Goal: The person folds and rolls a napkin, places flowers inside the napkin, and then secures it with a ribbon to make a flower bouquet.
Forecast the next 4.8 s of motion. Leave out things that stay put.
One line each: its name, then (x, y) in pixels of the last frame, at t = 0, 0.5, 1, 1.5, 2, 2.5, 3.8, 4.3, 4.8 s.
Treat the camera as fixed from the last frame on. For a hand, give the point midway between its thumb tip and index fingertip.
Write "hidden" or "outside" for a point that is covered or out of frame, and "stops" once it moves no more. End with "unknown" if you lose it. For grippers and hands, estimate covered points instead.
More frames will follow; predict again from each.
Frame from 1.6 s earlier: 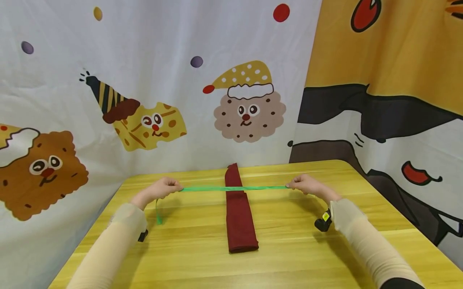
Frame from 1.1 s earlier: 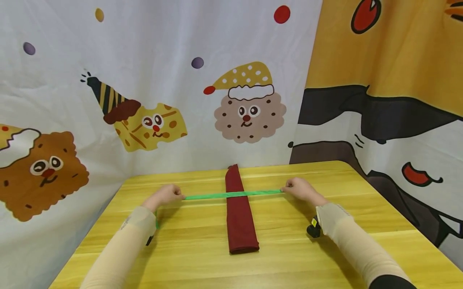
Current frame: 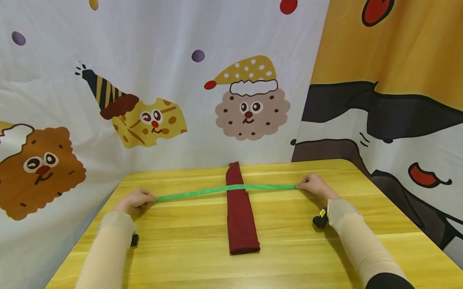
green ribbon: (230, 188) (231, 193) (228, 198) (229, 203) (229, 198) (229, 189) (230, 174) (230, 171) (229, 164)
left hand: (153, 203) (152, 207) (149, 212) (147, 216) (148, 207) (150, 198) (159, 176) (158, 175) (157, 167)
right hand: (303, 188) (307, 192) (308, 196) (309, 200) (311, 194) (307, 183) (306, 169) (305, 163) (305, 157)

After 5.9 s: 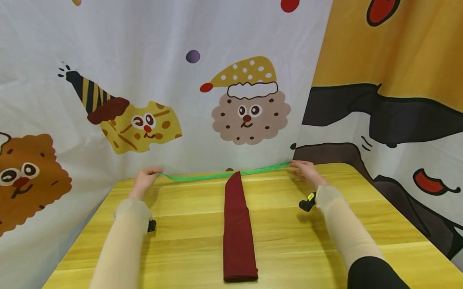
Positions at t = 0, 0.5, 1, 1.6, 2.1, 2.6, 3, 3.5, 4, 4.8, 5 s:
left hand: (159, 172) (157, 184) (159, 189) (160, 189) (160, 187) (160, 186) (160, 178) (158, 177) (157, 185) (160, 188) (162, 188)
right hand: (294, 162) (296, 169) (296, 171) (294, 171) (294, 169) (295, 170) (295, 162) (295, 162) (298, 170) (297, 174) (296, 175)

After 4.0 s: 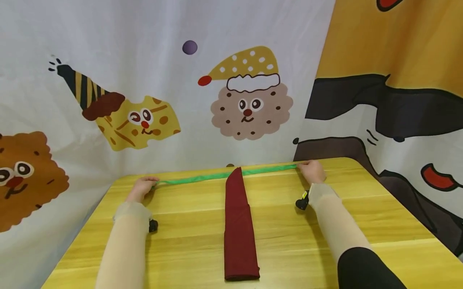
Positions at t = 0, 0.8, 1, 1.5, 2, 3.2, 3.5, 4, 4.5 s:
green ribbon: (225, 175) (224, 176) (224, 176) (223, 177) (222, 179) (223, 185) (223, 187) (222, 188) (222, 192)
left hand: (157, 182) (160, 185) (161, 185) (156, 184) (153, 185) (150, 191) (149, 192) (147, 193) (147, 197)
right hand: (301, 166) (299, 169) (299, 171) (300, 172) (301, 172) (307, 180) (308, 181) (310, 183) (311, 185)

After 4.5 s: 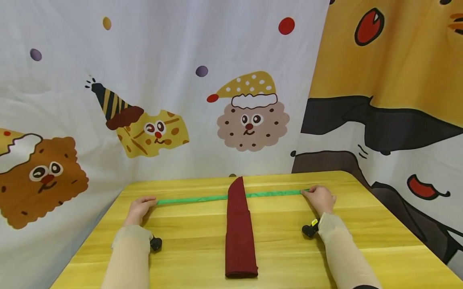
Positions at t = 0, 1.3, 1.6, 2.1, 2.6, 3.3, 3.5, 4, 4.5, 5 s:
green ribbon: (225, 197) (225, 200) (225, 202) (224, 203) (225, 207) stops
left hand: (156, 200) (154, 204) (154, 204) (152, 207) (152, 209) (151, 209) (152, 209) (152, 209) (153, 206) (164, 184)
right hand: (307, 193) (310, 198) (311, 199) (313, 201) (316, 205) (317, 204) (319, 204) (320, 206) (319, 198) (309, 177)

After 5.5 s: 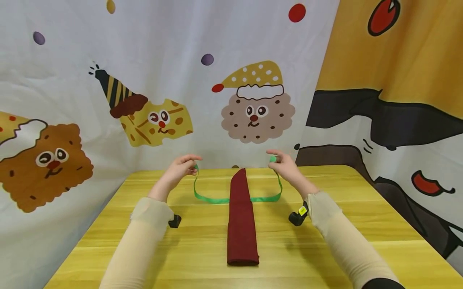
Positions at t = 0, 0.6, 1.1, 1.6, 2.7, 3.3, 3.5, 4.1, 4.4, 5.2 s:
green ribbon: (226, 201) (226, 201) (226, 201) (226, 200) (248, 198) (248, 197) (248, 197) (245, 198) (241, 192) (237, 184)
left hand: (199, 161) (228, 178) (236, 182) (235, 183) (239, 180) (239, 175) (243, 180) (242, 182) (235, 177) (203, 164)
right hand: (270, 158) (250, 182) (247, 188) (247, 191) (242, 193) (241, 189) (242, 187) (241, 184) (247, 177) (267, 172)

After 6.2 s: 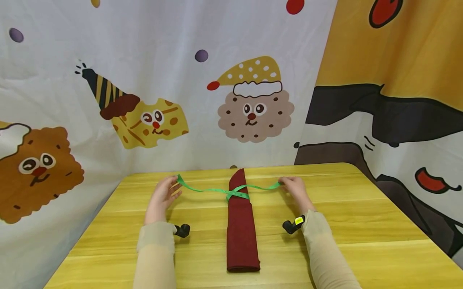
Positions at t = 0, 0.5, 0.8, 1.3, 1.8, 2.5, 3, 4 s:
left hand: (178, 177) (175, 183) (175, 185) (176, 190) (178, 193) (173, 190) (192, 176) (228, 200)
right hand: (281, 180) (286, 184) (288, 183) (288, 184) (288, 185) (290, 183) (288, 177) (252, 193)

